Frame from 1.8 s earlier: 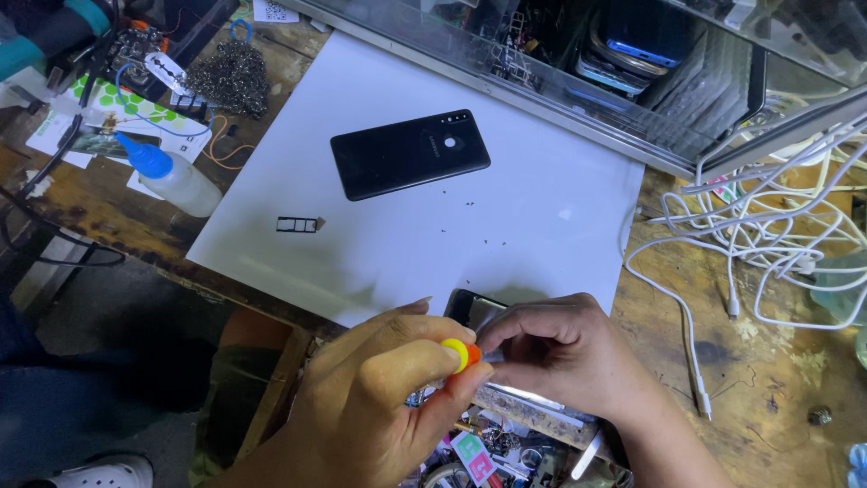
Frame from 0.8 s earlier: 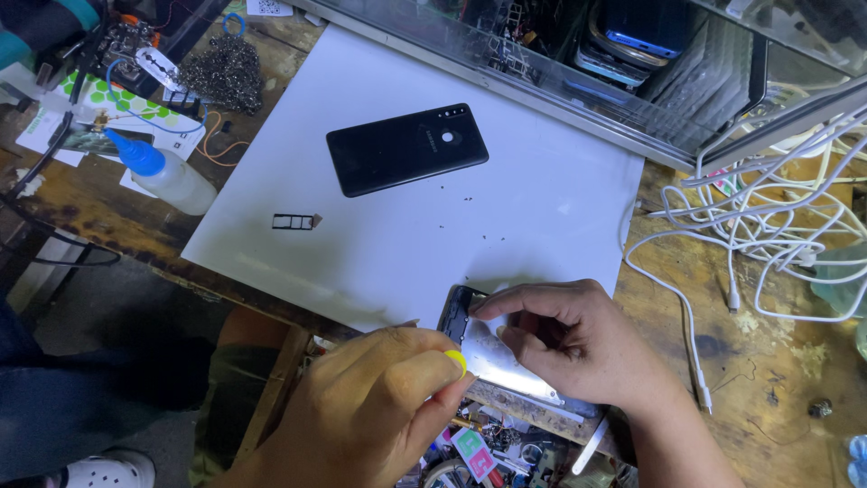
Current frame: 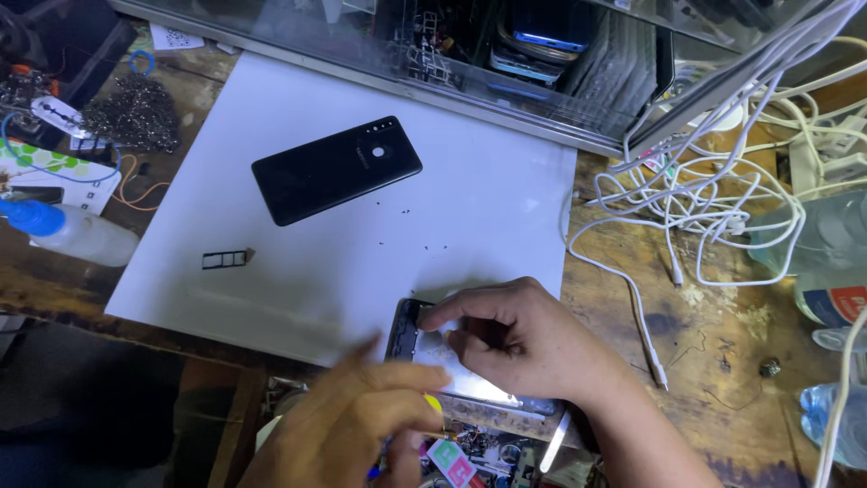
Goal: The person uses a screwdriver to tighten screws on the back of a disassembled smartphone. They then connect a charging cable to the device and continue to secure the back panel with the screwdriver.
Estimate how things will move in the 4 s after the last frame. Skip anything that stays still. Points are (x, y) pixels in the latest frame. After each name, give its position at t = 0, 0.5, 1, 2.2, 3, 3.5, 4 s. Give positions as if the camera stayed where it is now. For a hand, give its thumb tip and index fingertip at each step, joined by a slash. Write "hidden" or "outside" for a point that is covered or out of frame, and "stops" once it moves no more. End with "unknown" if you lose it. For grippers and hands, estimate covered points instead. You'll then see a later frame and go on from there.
orange screwdriver with yellow cap: (431, 405) (423, 401) (417, 407) (399, 265) (407, 285) (414, 298) (405, 288)
left hand: (414, 424)/(408, 413) (421, 418)/(409, 400) (424, 435)/(409, 422) (422, 293)/(365, 243) (427, 310)/(368, 271) (430, 322)/(386, 283) (425, 305)/(383, 270)
right hand: (470, 346)/(431, 329) (469, 342)/(431, 327) (469, 341)/(431, 324) (446, 315)/(443, 288) (449, 316)/(453, 307) (450, 320)/(454, 308) (473, 314)/(452, 290)

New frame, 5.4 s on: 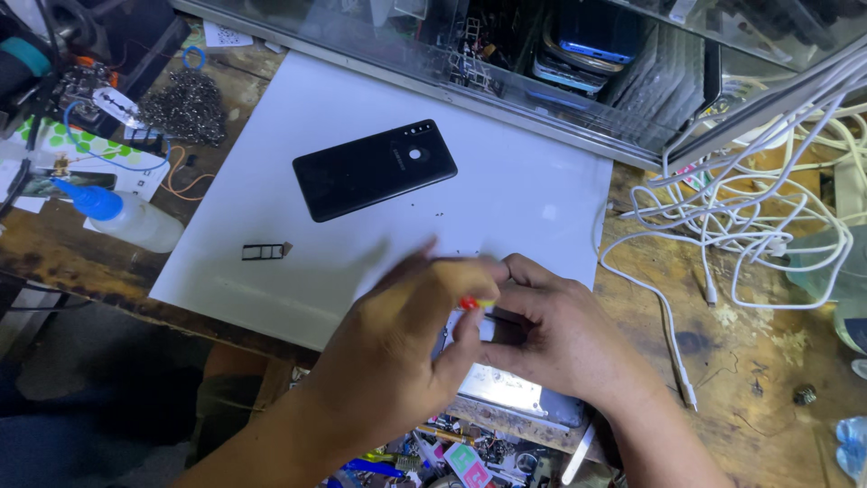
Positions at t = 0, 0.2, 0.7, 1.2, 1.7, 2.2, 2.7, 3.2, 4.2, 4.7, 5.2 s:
orange screwdriver with yellow cap: (470, 304) (469, 304) (469, 308) (467, 304) (472, 312) (430, 256) (451, 273) (458, 295) (451, 297) (496, 313) (532, 301)
opened smartphone with exposed silver back: (504, 384) (504, 383) (505, 383) (504, 382) (503, 383) (494, 369) (497, 365) (495, 368) (494, 370) (510, 368) (530, 367)
left hand: (475, 324)/(478, 287) (478, 321)/(473, 295) (485, 315)/(476, 289) (473, 325)/(468, 297) (487, 323)/(473, 303) (441, 278)/(411, 233) (470, 302)/(426, 248) (474, 319)/(435, 280) (476, 319)/(426, 276) (516, 337)/(473, 293) (546, 326)/(513, 280)
right hand: (474, 352)/(470, 303) (474, 352)/(468, 299) (474, 354)/(467, 306) (470, 352)/(464, 304) (471, 355)/(469, 306) (461, 352)/(467, 287) (476, 323)/(474, 306) (482, 329)/(482, 314) (489, 345)/(494, 284) (550, 436)/(583, 345) (530, 428)/(560, 333)

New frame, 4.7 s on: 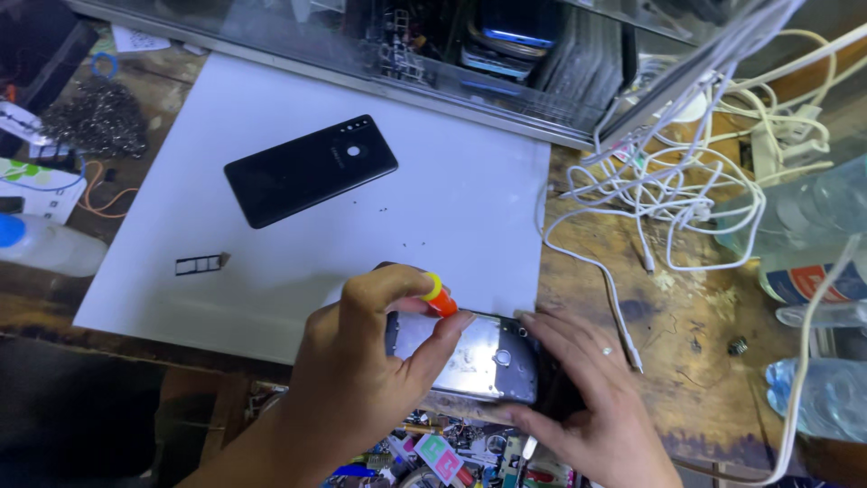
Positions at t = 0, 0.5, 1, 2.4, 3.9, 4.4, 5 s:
orange screwdriver with yellow cap: (440, 300) (478, 286) (479, 283) (479, 284) (516, 308) (513, 310) (504, 301)
opened smartphone with exposed silver back: (467, 355) (485, 352) (485, 352) (485, 352) (494, 361) (493, 361) (486, 355)
left hand: (464, 322)/(413, 281) (495, 310)/(457, 267) (496, 304)/(464, 261) (496, 308)/(464, 264) (520, 325)/(512, 297) (520, 325)/(509, 297) (514, 322)/(496, 288)
right hand: (510, 416)/(533, 325) (490, 411)/(511, 316) (488, 407)/(506, 320) (488, 408)/(504, 319) (491, 405)/(512, 319) (493, 406)/(510, 322) (486, 400)/(508, 323)

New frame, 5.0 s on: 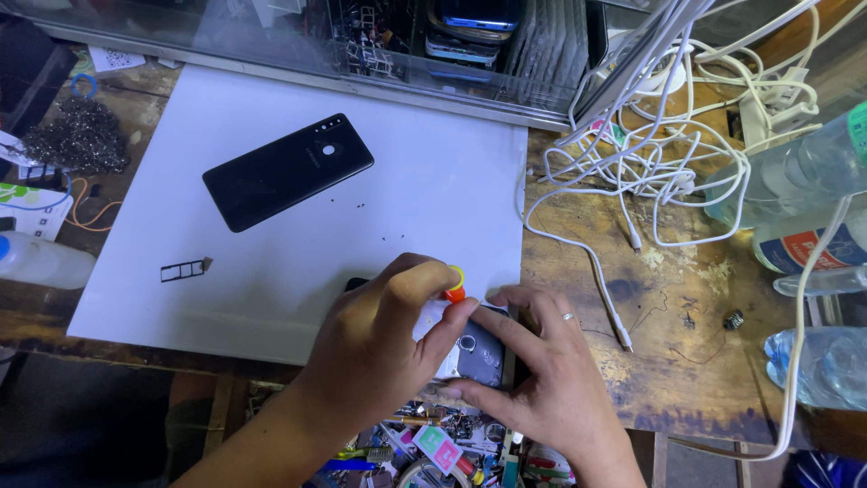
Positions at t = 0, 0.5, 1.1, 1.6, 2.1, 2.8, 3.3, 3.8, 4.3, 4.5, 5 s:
orange screwdriver with yellow cap: (455, 289) (462, 287) (464, 288) (459, 286) (462, 288) (466, 294) (467, 295) (470, 292) (482, 289) stops
left hand: (470, 310)/(441, 276) (475, 309)/(449, 273) (476, 308)/(452, 274) (475, 309)/(446, 273) (471, 310)/(450, 275) (473, 312)/(456, 281) (473, 313)/(458, 282) (477, 309)/(469, 272) (481, 312)/(469, 294) stops

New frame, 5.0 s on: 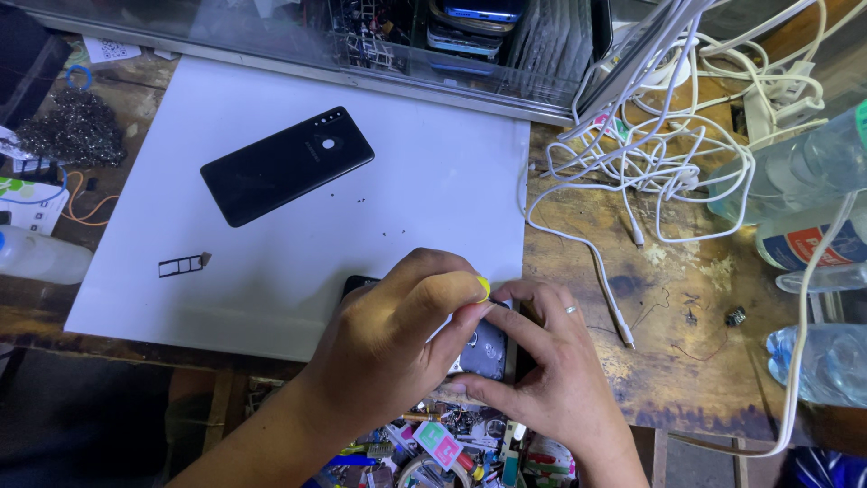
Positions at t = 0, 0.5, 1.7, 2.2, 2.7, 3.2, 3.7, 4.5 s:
left hand: (484, 309)/(467, 289) (482, 308)/(471, 289) (483, 304)/(487, 276) (480, 307)/(471, 274) (480, 311)/(470, 279) (477, 307)/(470, 275) (479, 308)/(475, 274) (480, 314)/(482, 284)

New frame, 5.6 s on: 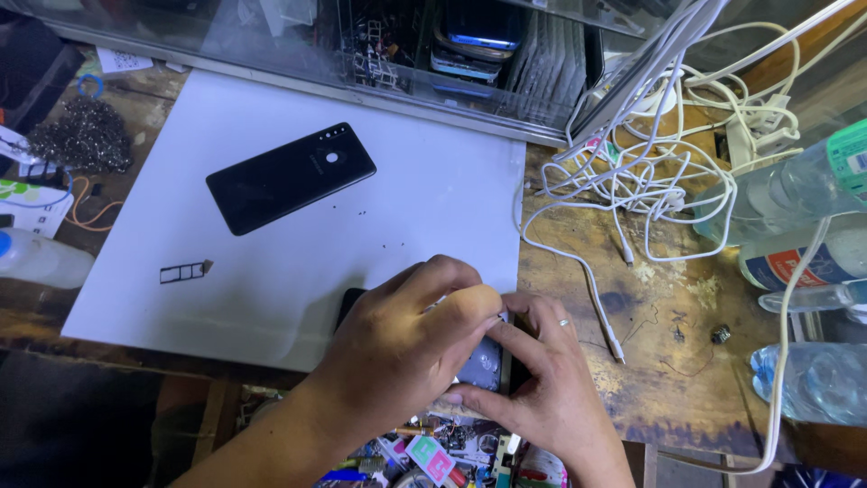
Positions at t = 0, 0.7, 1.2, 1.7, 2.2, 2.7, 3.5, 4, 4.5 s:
orange screwdriver with yellow cap: hidden hidden hidden (480, 302) (496, 299) (486, 304) (461, 286) (465, 303) (362, 292)
opened smartphone with exposed silver back: (478, 363) (478, 365) (482, 362) (476, 360) (481, 361) (479, 360) (460, 350) (426, 339) (426, 339)
left hand: (487, 329)/(485, 306) (499, 319)/(490, 300) (495, 316)/(489, 284) (486, 314)/(480, 282) (485, 315)/(492, 283) (486, 314)/(487, 283) (474, 309)/(449, 269) (482, 328)/(441, 278) (385, 306)/(311, 264)
right hand: (457, 399)/(481, 321) (459, 400)/(477, 322) (461, 399)/(478, 320) (461, 397)/(477, 315) (462, 394)/(477, 317) (464, 395)/(480, 316) (463, 399)/(481, 312) (488, 354)/(496, 338) (507, 356)/(524, 348)

